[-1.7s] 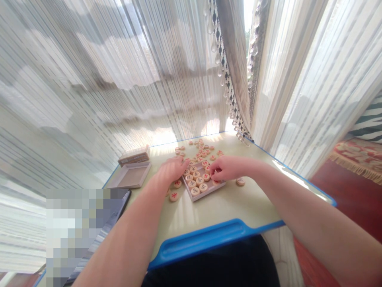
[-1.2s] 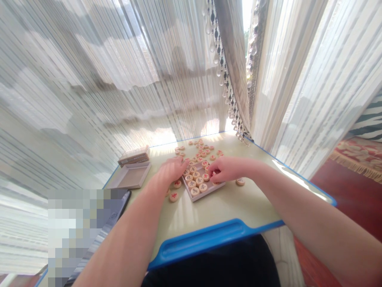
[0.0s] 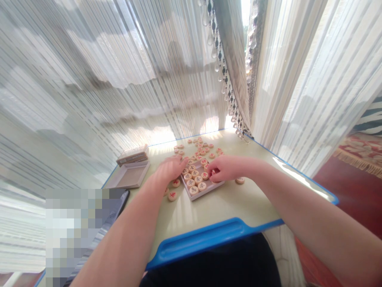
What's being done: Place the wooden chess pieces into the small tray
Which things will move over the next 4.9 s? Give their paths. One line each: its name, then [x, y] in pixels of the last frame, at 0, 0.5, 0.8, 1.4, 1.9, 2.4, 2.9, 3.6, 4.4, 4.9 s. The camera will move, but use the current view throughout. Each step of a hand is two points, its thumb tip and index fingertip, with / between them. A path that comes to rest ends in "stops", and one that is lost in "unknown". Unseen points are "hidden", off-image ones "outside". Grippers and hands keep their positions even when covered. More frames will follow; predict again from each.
right hand: [215, 179]/[212, 181] [217, 179]/[214, 182] [214, 171]/[212, 173] [218, 181]/[213, 182] [217, 175]/[217, 180] [217, 178]/[215, 183] [215, 175]/[211, 179] [215, 175]/[213, 174] [217, 156]/[217, 150] [216, 159]/[217, 154]

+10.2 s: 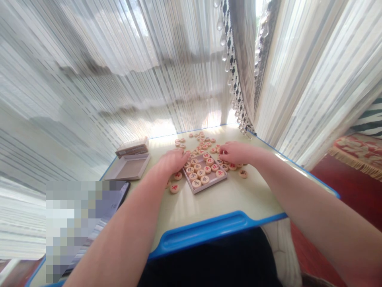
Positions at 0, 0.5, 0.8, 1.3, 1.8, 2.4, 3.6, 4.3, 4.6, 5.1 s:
right hand: [220, 157]/[222, 157] [219, 157]/[222, 155] [219, 154]/[220, 152] [218, 152]/[216, 151] [213, 151]/[216, 153] [217, 151]/[212, 154] [215, 154]/[213, 155] [214, 162]/[213, 164] [215, 164]/[211, 169] [218, 171]/[218, 176]

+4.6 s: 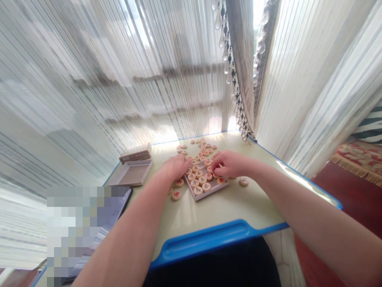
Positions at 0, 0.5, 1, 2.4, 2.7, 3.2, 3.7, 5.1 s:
right hand: [217, 171]/[213, 176] [220, 178]/[220, 183] [222, 180]/[219, 183] [220, 177]/[215, 177] [219, 178]/[217, 176] [220, 181]/[218, 178] [219, 177]/[214, 177] [217, 172]/[213, 170]

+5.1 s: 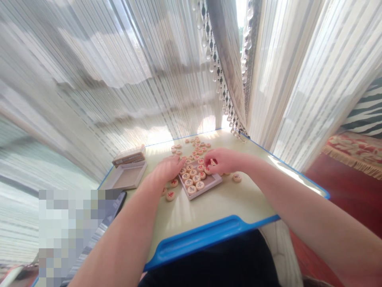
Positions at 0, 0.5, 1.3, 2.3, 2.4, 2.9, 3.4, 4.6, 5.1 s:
round wooden chess piece with red character: [202, 175] [202, 175] [202, 175] [202, 175] [202, 175] [202, 175] [202, 175] [209, 172] [210, 172]
round wooden chess piece with red character: [208, 171] [201, 166] hidden hidden hidden hidden hidden hidden hidden
right hand: [211, 170]/[207, 169] [198, 169]/[198, 169] [202, 168]/[200, 173] [213, 172]/[209, 169] [215, 175]/[211, 173] [214, 175]/[210, 172] [205, 179]/[200, 175] [212, 173]/[217, 178] [213, 151]/[209, 148]

